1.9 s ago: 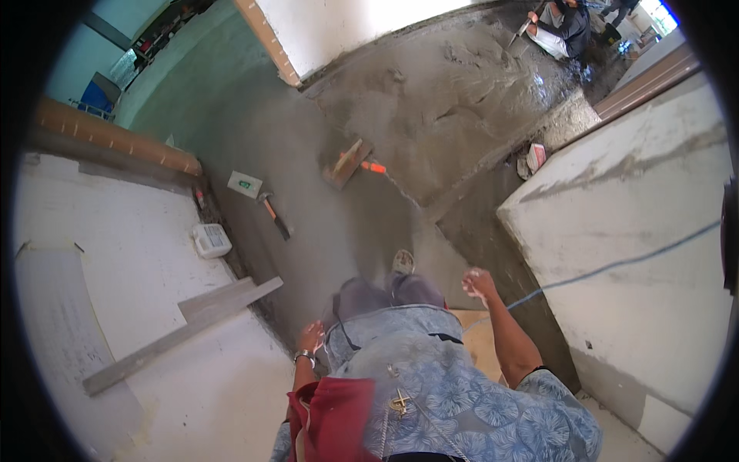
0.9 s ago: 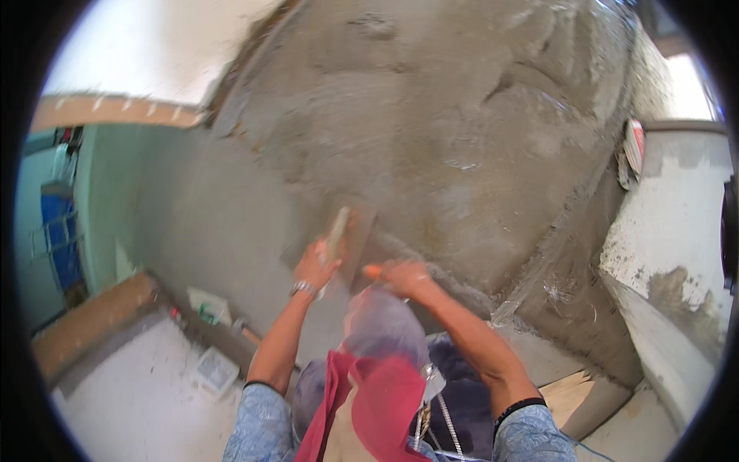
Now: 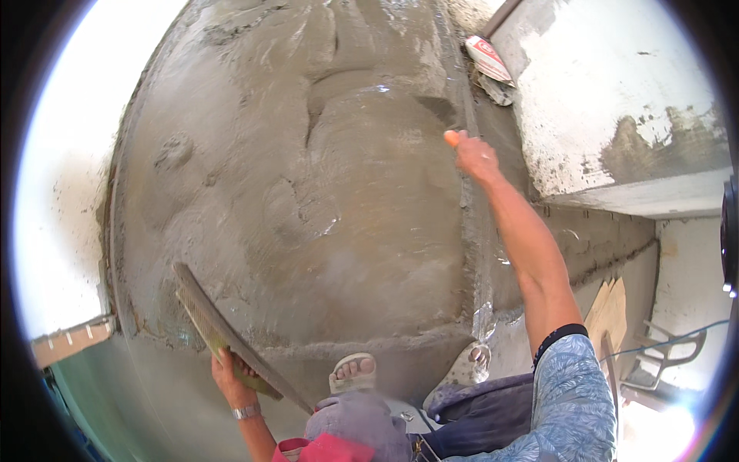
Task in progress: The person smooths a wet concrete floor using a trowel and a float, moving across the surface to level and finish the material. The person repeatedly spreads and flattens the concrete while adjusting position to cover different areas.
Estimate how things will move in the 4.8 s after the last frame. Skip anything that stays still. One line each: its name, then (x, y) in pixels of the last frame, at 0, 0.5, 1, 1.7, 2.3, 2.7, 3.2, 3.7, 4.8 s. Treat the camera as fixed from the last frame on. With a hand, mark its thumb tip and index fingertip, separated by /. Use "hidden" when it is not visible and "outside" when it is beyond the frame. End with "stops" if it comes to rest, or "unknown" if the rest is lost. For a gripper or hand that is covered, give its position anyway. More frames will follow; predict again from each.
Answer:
pointed trowel with orange handle: (448, 131) (411, 197) (386, 240) (282, 269) (307, 253) (374, 253) (445, 223) (315, 235) (326, 258)
rectangular float with wooden handle: (234, 342) (248, 330) (241, 329) (203, 342) (222, 360) (214, 359) stops
left hand: (218, 349)/(226, 346) (234, 333)/(241, 331) (234, 337)/(240, 334) (197, 362)/(190, 349) (208, 375)/(209, 362) stops
right hand: (462, 153)/(465, 144) (424, 231)/(429, 217) (397, 272)/(403, 262) (280, 277)/(285, 282) (302, 262)/(307, 271) (372, 262)/(370, 268) (450, 232)/(441, 237) (308, 240)/(311, 249) (322, 269)/(324, 277)

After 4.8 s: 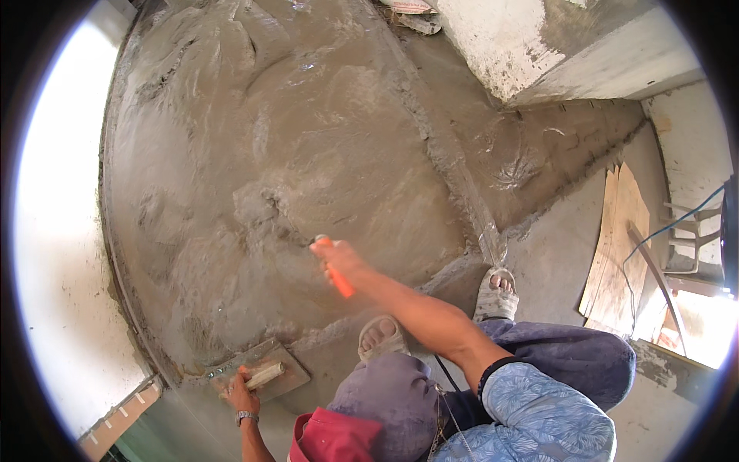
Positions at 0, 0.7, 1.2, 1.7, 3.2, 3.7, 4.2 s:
pointed trowel with orange handle: (314, 240) (462, 163) (316, 198) (459, 165) (301, 233) (468, 164) (316, 267)
right hand: (310, 250)/(317, 258) (460, 159)/(454, 171) (309, 203)/(316, 214) (463, 160)/(456, 173) (299, 238)/(304, 247) (474, 159)/(467, 171) (315, 273)/(324, 278)

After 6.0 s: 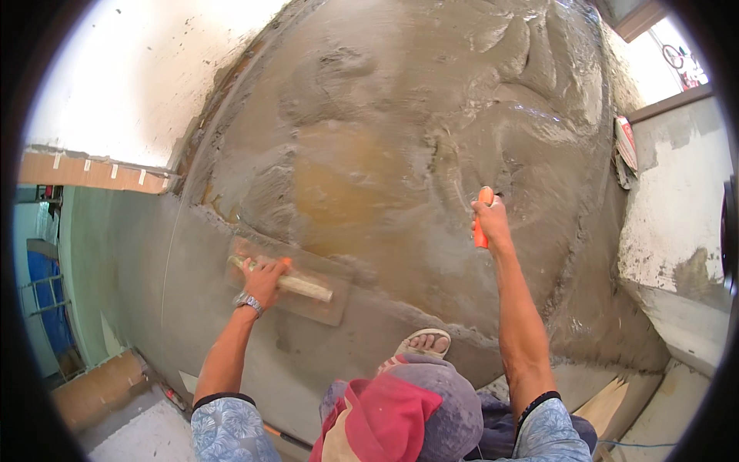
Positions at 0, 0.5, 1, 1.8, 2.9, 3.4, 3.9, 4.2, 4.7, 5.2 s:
pointed trowel with orange handle: (485, 194) (414, 178) (366, 174) (380, 109) (292, 220) (469, 187) (496, 213) (444, 64) (416, 61) (426, 88)
rectangular float with wooden handle: (289, 281) (288, 282) (290, 280) (288, 283) (287, 276) (286, 280) (306, 279) stops
left hand: (276, 288)/(285, 271) (278, 288)/(288, 271) (281, 288)/(291, 272) (279, 291)/(290, 270) (274, 286)/(282, 269) (269, 289)/(278, 272) (476, 272)/(467, 246) (427, 96)/(417, 82) (398, 77)/(402, 64) (398, 101)/(403, 88)
right hand: (476, 204)/(484, 202) (401, 191)/(411, 189) (350, 189)/(362, 187) (369, 141)/(383, 131) (285, 247)/(299, 233) (454, 212)/(459, 207) (488, 249)/(471, 241) (564, 330)/(563, 318) (525, 454)/(525, 455) (539, 422)/(535, 424)

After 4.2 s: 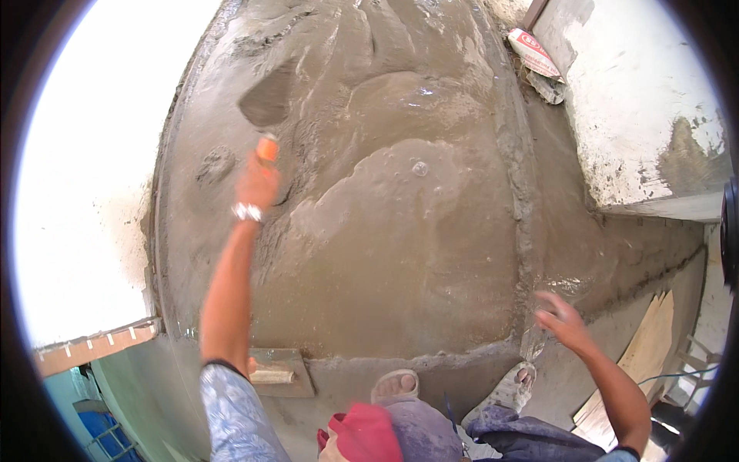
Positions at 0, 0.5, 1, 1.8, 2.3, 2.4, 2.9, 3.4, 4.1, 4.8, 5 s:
pointed trowel with orange handle: (268, 127) (262, 130) (272, 158) (281, 130) (329, 145) (332, 173) (418, 55) (395, 122) (354, 243) (327, 292) (361, 280)
left hand: (270, 170)/(257, 161) (254, 156)/(252, 141) (253, 189)/(253, 173) (264, 164)/(263, 145) (300, 175)/(305, 154) (300, 203)/(309, 182) (389, 74)/(392, 63) (359, 138)/(373, 125) (341, 285)/(334, 258) (251, 347)/(227, 337) (263, 354)/(250, 347)
right hand: (538, 317)/(537, 299) (577, 427)/(579, 427) (575, 395)/(574, 396) (569, 404)/(566, 407) (562, 417)/(558, 420) (564, 410)/(559, 414) (561, 418)/(555, 422) (552, 435)/(545, 437) (543, 383)/(548, 371) (329, 303)/(333, 313) (352, 291)/(354, 301)

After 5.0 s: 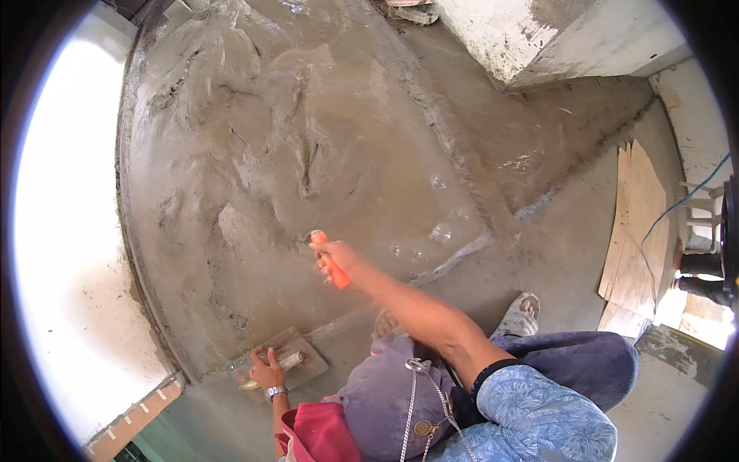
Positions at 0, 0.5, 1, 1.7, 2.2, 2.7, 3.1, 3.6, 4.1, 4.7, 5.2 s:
pointed trowel with orange handle: (314, 236) (428, 159) (340, 228) (353, 246) (436, 189) (359, 237) (445, 173) (362, 225) (498, 157) (407, 244) (462, 214)
left hand: (272, 352)/(259, 351) (258, 350)/(260, 362) stops
right hand: (310, 247)/(317, 257) (420, 174)/(416, 185) (340, 234)/(345, 248) (362, 249)/(367, 260) (444, 192)/(442, 209) (364, 236)/(370, 252) (454, 178)/(450, 194) (367, 225)/(371, 243) (500, 162)/(490, 179) (412, 250)/(417, 266) (461, 225)/(456, 235)

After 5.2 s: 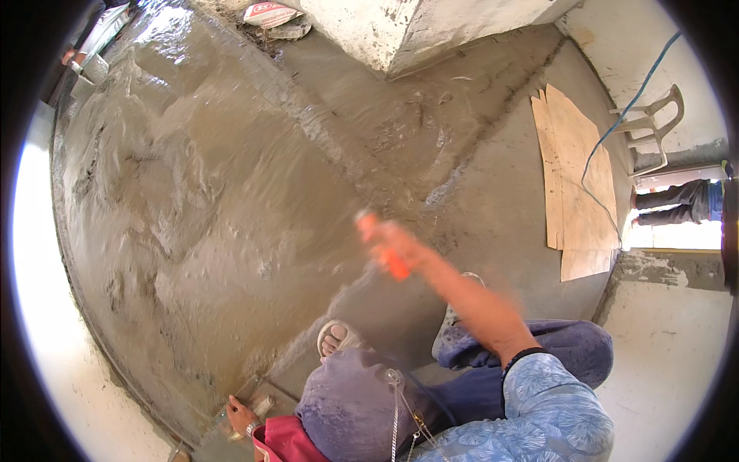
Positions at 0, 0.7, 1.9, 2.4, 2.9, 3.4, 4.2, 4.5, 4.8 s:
pointed trowel with orange handle: (365, 219) (414, 175) (309, 267) (372, 169) (192, 246) (233, 200) (240, 191) (219, 192) (291, 147)
rectangular float with wooden handle: (257, 410) (260, 406) (261, 386) (258, 408) stops
left hand: (230, 396)/(232, 405) (231, 394)/(232, 403) (229, 379)/(230, 390) (230, 394)/(235, 404) (234, 396)/(241, 406) stops
right hand: (365, 232)/(366, 242) (415, 196)/(411, 209) (306, 265)/(314, 270) (370, 178)/(373, 188) (192, 256)/(199, 258) (228, 216)/(238, 220) (238, 200)/(247, 202) (214, 202)/(221, 208) (286, 158)/(294, 165)

